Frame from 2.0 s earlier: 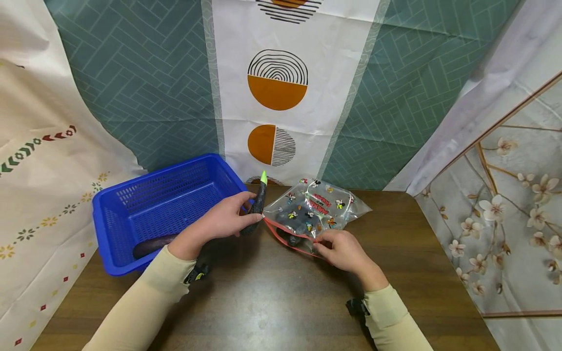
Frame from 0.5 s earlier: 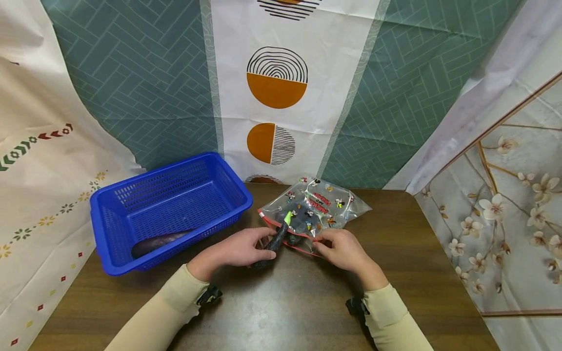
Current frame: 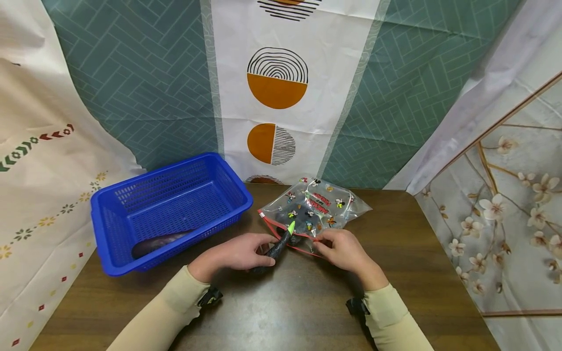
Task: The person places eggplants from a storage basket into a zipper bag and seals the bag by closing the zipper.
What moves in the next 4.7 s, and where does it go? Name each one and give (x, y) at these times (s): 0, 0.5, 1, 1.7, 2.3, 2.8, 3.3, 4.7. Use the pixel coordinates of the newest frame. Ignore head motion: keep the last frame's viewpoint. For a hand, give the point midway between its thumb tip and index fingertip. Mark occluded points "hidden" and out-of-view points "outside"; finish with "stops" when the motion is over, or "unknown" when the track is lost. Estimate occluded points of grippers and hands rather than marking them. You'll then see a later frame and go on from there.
slim dark eggplant with green stem: (277, 249) (278, 259) (280, 262) (286, 258) (291, 255) (296, 252) (296, 251) (297, 247)
left hand: (273, 253) (275, 262) (274, 266) (281, 265) (286, 260) (287, 262) (287, 261) (288, 256)

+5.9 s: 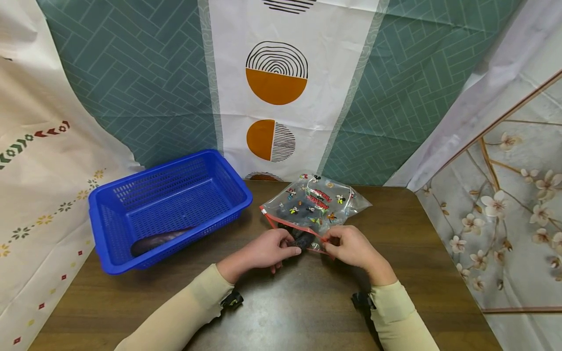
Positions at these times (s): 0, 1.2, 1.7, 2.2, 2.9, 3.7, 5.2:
slim dark eggplant with green stem: (304, 239) (307, 236) (309, 234) (310, 234) stops
left hand: (295, 250) (297, 249) (300, 248) (298, 250) (293, 250) (272, 216) (187, 199)

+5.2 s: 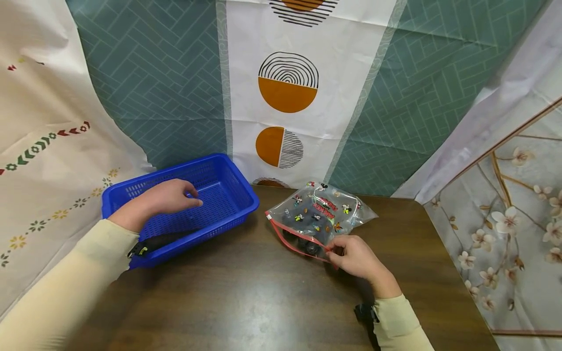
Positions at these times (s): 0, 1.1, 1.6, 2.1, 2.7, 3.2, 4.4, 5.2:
large purple eggplant: (169, 240) (169, 240) (177, 235) (185, 231) (194, 223) (202, 206) (233, 200) (262, 220)
left hand: (196, 201) (177, 231) unknown

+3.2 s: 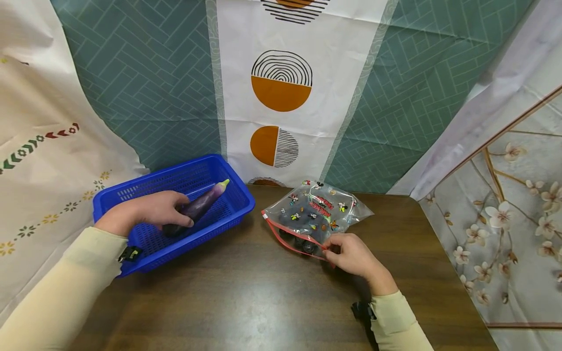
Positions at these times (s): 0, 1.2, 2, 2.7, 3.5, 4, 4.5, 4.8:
large purple eggplant: (197, 208) (228, 201) (257, 221) (274, 246) (279, 256) (285, 263) (290, 261) (294, 260)
left hand: (190, 221) (221, 214) (246, 235) (260, 259) (263, 269) (267, 274) (271, 275) (280, 272)

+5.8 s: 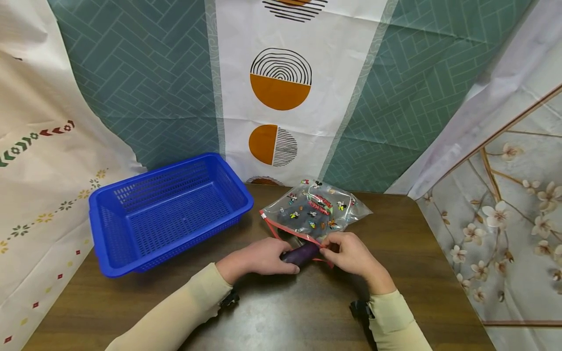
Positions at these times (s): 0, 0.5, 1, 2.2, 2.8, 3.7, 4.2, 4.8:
large purple eggplant: (305, 253) (307, 251) (305, 251) (306, 251) (307, 250) (312, 244) (313, 243) (318, 238)
left hand: (291, 267) (294, 264) (289, 262) (292, 262) (292, 259) (298, 255) (298, 252) (304, 252)

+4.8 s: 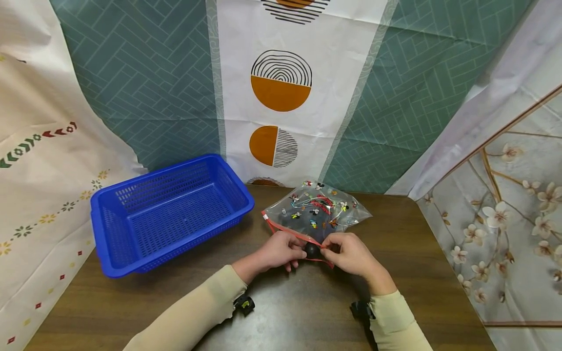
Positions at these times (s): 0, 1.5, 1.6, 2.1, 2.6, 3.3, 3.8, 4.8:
left hand: (305, 253) (267, 236) (265, 232) (266, 223) (266, 231) (266, 238) stops
right hand: (319, 253) (323, 255) (324, 256) (330, 258) (335, 254) (338, 250) (337, 249) (284, 241)

